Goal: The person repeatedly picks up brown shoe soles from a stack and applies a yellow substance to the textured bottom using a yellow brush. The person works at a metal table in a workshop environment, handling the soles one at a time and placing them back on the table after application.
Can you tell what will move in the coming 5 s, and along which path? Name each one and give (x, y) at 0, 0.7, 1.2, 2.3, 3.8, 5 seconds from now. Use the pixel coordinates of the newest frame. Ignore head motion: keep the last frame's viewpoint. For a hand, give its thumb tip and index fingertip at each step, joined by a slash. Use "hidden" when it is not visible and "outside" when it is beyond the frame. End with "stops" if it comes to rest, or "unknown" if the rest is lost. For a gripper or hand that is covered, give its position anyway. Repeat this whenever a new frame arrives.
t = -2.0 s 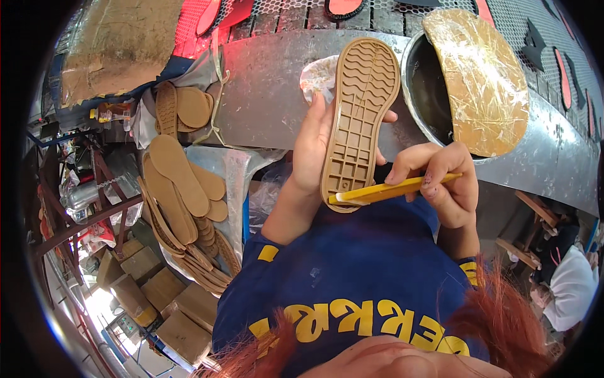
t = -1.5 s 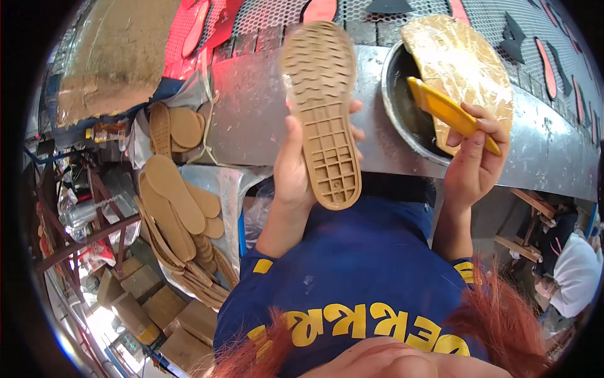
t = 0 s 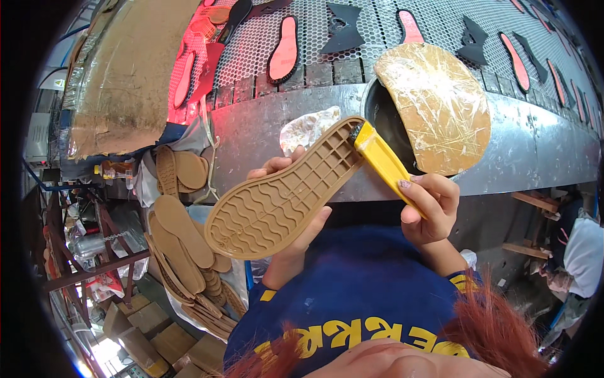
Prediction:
yellow glue brush: (387, 165) (384, 166) (350, 178) (276, 235) (316, 170) (294, 227)
brown shoe sole: (285, 194) (292, 190) (289, 192) (284, 189) (255, 167) (295, 173)
left hand: (326, 211)/(265, 167) (329, 215)/(270, 164) (331, 206)/(271, 156) (327, 181)/(306, 140) (265, 188)/(266, 135) (262, 157)/(309, 134)
right hand: (391, 220)/(402, 185) (388, 225)/(400, 190) (362, 235)/(370, 201) (304, 308)/(296, 264) (344, 197)/(349, 197) (330, 230)/(317, 223)

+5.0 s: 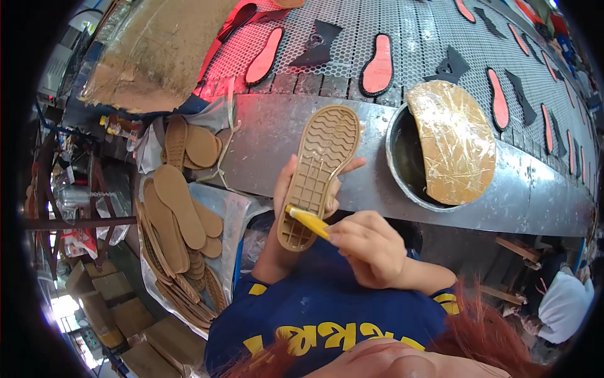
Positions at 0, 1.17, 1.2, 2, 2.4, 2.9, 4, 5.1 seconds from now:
yellow glue brush: (315, 225) (450, 148) (448, 149) (415, 145) (411, 154) (396, 161) (414, 159) (379, 226)
brown shoe sole: (317, 175) (333, 20) (325, 2) (295, 8) stops
brown shoe sole: (179, 206) (179, 206) (179, 206) (174, 198) (179, 191) (228, 141) (372, 182) (363, 181)
left hand: (290, 152)/(339, 142) (306, 39)/(327, 35) (300, 22)/(316, 24) (197, 173)/(167, 172) (193, 196)/(175, 182) (231, 159)/(221, 133) (337, 204)/(376, 182) (314, 167)/(366, 154)
right hand: (346, 235)/(341, 225) (477, 169)/(480, 156) (472, 167)/(474, 155) (441, 156)/(440, 147) (424, 162)/(422, 152) (404, 165)/(401, 155) (420, 225)/(420, 190) (399, 261)/(396, 242)

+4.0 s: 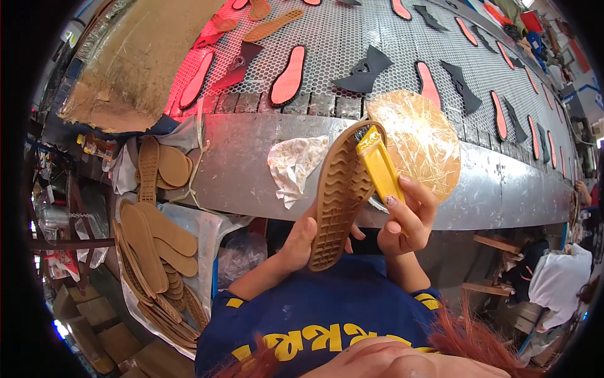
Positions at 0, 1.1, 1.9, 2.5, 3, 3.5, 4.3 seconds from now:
yellow glue brush: (381, 170) (351, 236) (346, 252) (335, 236) (424, 153) (378, 178) (360, 177)
brown shoe sole: (343, 195) (332, 193) (324, 191) (327, 197) (292, 172) (258, 186) (266, 202)
left hand: (309, 217)/(346, 194) (285, 183)/(335, 168) (274, 166)/(327, 152) (281, 169)/(332, 164) (257, 165)/(300, 151) (285, 207)/(239, 146) (305, 218)/(252, 163)
right hand: (390, 232)/(388, 199) (373, 268)/(369, 251) (388, 255)/(380, 251) (363, 218)/(352, 214) (448, 160)/(441, 152) (390, 178)/(388, 170) (378, 217)/(380, 193)

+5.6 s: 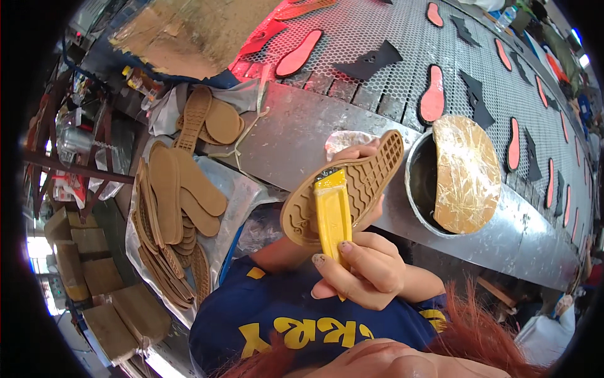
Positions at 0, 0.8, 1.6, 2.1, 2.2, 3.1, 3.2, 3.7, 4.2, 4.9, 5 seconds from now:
yellow glue brush: (333, 222) (326, 233) (393, 206) (398, 160) (390, 149) (338, 215) (336, 234) (338, 246) (450, 189) (458, 197) (462, 196)
brown shoe sole: (345, 189) (354, 190) (323, 171) (318, 157) (323, 161) (337, 175) (337, 175) (340, 176) (363, 162) (316, 20) (316, 20)
left hand: (380, 197)/(367, 152) (390, 207)/(385, 159) (366, 198)/(347, 135) (282, 151)/(342, 143) (283, 153)/(346, 149) (314, 141)/(362, 153) (317, 138)/(364, 148) (323, 140)/(367, 148) (346, 129)/(378, 135) (371, 126)/(363, 88) (332, 138)/(317, 100)
right hand: (311, 293)/(318, 262) (316, 313)/(317, 280) (400, 246)/(415, 237) (409, 202)/(416, 195) (405, 191)/(408, 182) (353, 237)/(356, 231) (357, 248)/(361, 248) (364, 249)/(359, 246) (470, 203)/(474, 192) (480, 212)/(483, 202) (483, 213)/(487, 202)

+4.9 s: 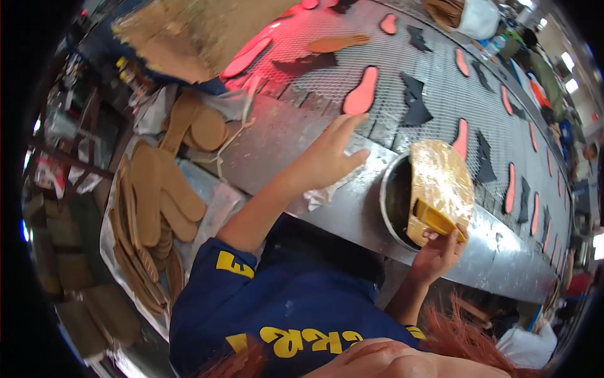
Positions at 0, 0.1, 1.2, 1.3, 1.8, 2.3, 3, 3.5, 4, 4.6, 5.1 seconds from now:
yellow glue brush: (438, 220) (442, 219) (408, 214) (405, 214) (404, 219) (405, 218) (399, 213) (401, 214) (416, 213) (431, 207) (417, 198)
brown shoe sole: (146, 194) (146, 194) (143, 188) (143, 184) (150, 189) (160, 138) (187, 135) (198, 116) (329, 180) (361, 210) (373, 219)
brown shoe sole: hidden hidden hidden hidden hidden (162, 135) (198, 132) (236, 140) stops
left hand: (363, 149)/(359, 112) (324, 156)/(314, 118) (147, 168)/(134, 163) (139, 168)/(131, 167) (168, 171)/(145, 159) (176, 145)/(145, 127) (204, 132)/(185, 113) (214, 133)/(195, 126) (302, 179)/(337, 179) (334, 209)/(366, 209) (348, 230)/(373, 218)
right hand: (458, 235)/(461, 226) (460, 236)/(465, 226) (415, 218)/(416, 210) (411, 219)/(411, 212) (410, 222)/(413, 215) (405, 220)/(410, 213) (406, 215)/(408, 206) (407, 217)/(409, 208) (422, 220)/(427, 213) (442, 246)/(439, 228) (403, 236)/(416, 219)

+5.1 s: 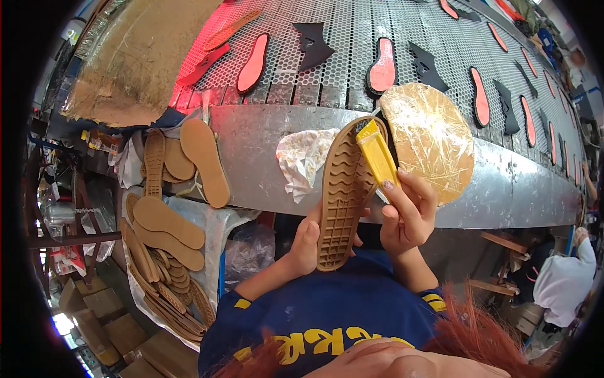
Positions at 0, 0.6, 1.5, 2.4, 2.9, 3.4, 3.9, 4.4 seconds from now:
yellow glue brush: (379, 158) (376, 181) (360, 245) (354, 236) (345, 227) (410, 162) (390, 180) (387, 183)
brown shoe sole: (345, 194) (353, 195) (342, 188) (333, 188) (327, 194) (294, 163) (279, 196) (289, 208)
left hand: (309, 220)/(347, 193) (317, 226)/(352, 194) (283, 187)/(345, 167) (279, 171)/(336, 159) (279, 171)/(330, 160) (277, 183)/(297, 157) (317, 208)/(279, 160) (333, 219)/(301, 177)
right hand: (377, 208)/(387, 182) (389, 231)/(390, 204) (386, 288)/(381, 261) (406, 227)/(389, 223) (382, 199)/(367, 206) (441, 164)/(429, 157) (414, 187)/(405, 184) (426, 213)/(412, 196)

